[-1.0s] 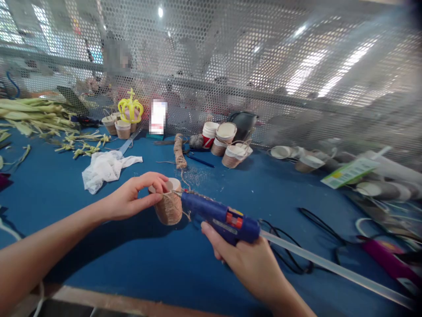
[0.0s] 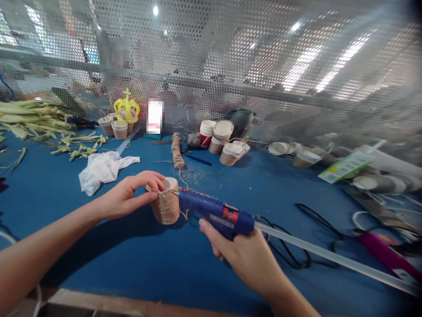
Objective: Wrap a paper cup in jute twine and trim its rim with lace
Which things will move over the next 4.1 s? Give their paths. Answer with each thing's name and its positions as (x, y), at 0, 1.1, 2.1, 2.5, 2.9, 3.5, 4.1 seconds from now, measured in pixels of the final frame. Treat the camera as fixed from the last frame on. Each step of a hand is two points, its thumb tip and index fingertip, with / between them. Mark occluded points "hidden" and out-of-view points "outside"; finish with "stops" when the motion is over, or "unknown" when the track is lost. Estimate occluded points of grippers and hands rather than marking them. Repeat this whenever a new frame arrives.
twine-wrapped paper cup: (166, 203) (167, 203) (167, 202) (166, 203) (167, 203) (167, 209) (157, 220)
blue hot glue gun: (220, 213) (224, 204) (223, 211) (218, 216) (221, 212) (237, 186) (227, 178)
left hand: (156, 192)/(156, 199) (155, 191)/(155, 198) (155, 191)/(156, 198) (157, 192)/(156, 199) (156, 191)/(156, 197) (150, 192)/(148, 198) (143, 197)/(141, 201)
right hand: (204, 225)/(208, 242) (207, 210)/(212, 229) (204, 219)/(211, 237) (198, 222)/(199, 227) (202, 219)/(208, 236) (221, 192)/(222, 196) (220, 181)/(222, 188)

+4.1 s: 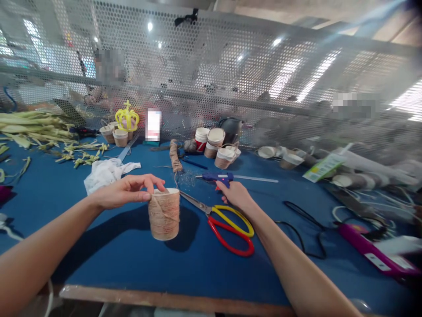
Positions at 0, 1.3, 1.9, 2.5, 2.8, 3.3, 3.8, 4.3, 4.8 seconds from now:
twine-wrapped paper cup: (164, 215) (163, 217) (162, 218) (160, 219) (158, 221) (158, 221) (164, 216) stops
left hand: (151, 196)/(149, 200) (158, 202)/(154, 206) (156, 203)/(152, 206) (164, 211)/(165, 206) (162, 209)/(161, 212) (164, 208)/(163, 211) stops
right hand: (215, 182)/(217, 189) (180, 199)/(182, 205) (179, 202)/(183, 208) (176, 208)/(178, 213) (174, 209)/(176, 216) (173, 209)/(175, 216) (176, 209)/(173, 205) (174, 209)/(174, 213) (175, 209)/(172, 201)

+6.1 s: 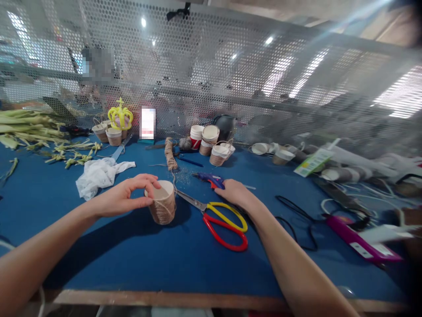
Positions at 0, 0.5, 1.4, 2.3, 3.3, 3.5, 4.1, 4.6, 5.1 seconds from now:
twine-wrapped paper cup: (162, 203) (161, 200) stops
blue hot glue gun: (214, 181) (217, 168) (201, 203) (199, 203) (203, 199) stops
left hand: (152, 198)/(149, 202) (151, 192)/(149, 195) (154, 188)/(152, 191) (154, 188)/(150, 193) (153, 188)/(150, 192) stops
right hand: (215, 185)/(217, 184) (206, 180)/(209, 187) (192, 219)/(185, 224) (189, 218)/(183, 219) unknown

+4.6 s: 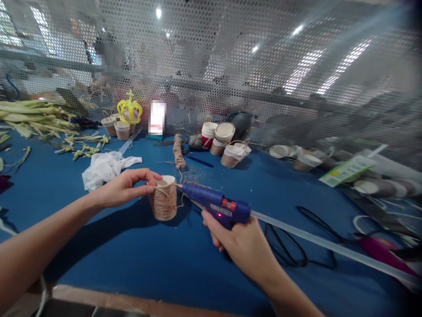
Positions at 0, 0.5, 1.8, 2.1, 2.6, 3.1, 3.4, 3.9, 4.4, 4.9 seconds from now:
blue hot glue gun: (220, 205) (217, 205) (216, 205) (213, 208) (212, 210) (210, 211) (214, 208) (216, 204) (217, 200) (217, 200)
left hand: (156, 186)/(151, 190) (156, 187)/(151, 191) (156, 186)/(152, 192) (157, 187)/(152, 191) (158, 188)/(153, 192) (157, 187)/(152, 191) (155, 186)/(150, 190) (151, 189)/(148, 192) stops
right hand: (205, 214)/(208, 232) (204, 217)/(203, 230) (203, 215)/(205, 232) (200, 218)/(202, 238) unknown

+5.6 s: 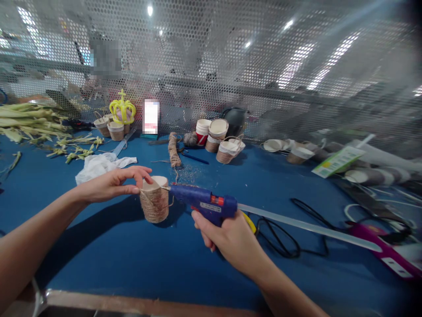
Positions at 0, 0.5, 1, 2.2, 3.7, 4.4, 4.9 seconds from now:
twine-wrapped paper cup: (154, 200) (154, 201) (154, 201) (155, 200) (152, 203) (154, 214) (154, 218)
blue hot glue gun: (206, 203) (209, 197) (208, 195) (205, 204) (224, 185) stops
left hand: (140, 188)/(138, 193) (140, 190)/(138, 193) (140, 189)/(138, 193) (140, 189)/(140, 191) (144, 191)/(140, 195) (148, 200)/(143, 203) (145, 202)/(141, 205)
right hand: (193, 212)/(199, 226) (196, 206)/(209, 230) (196, 205)/(209, 230) (192, 213)/(202, 232) (162, 214)/(170, 207) (175, 200)/(176, 206) (175, 202)/(177, 208)

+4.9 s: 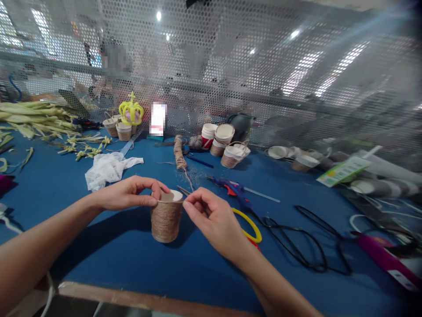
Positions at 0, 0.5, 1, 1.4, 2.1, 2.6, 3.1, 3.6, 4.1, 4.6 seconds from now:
left hand: (159, 201)/(154, 204) (157, 202)/(152, 205) (158, 205)/(153, 207) (162, 210)/(158, 210) (157, 220)/(154, 216) (148, 215)/(155, 216) (148, 213)/(154, 212) (145, 207)/(151, 209) (145, 206)/(151, 209) (149, 209)/(148, 207)
right hand: (186, 203)/(187, 209) (186, 203)/(189, 211) (187, 206)/(192, 215) (187, 207)/(191, 215) (186, 213)/(189, 220) (185, 211)/(187, 215) (185, 211)/(188, 216) (187, 210)/(188, 215) (185, 210)/(187, 215) (182, 212)/(182, 214)

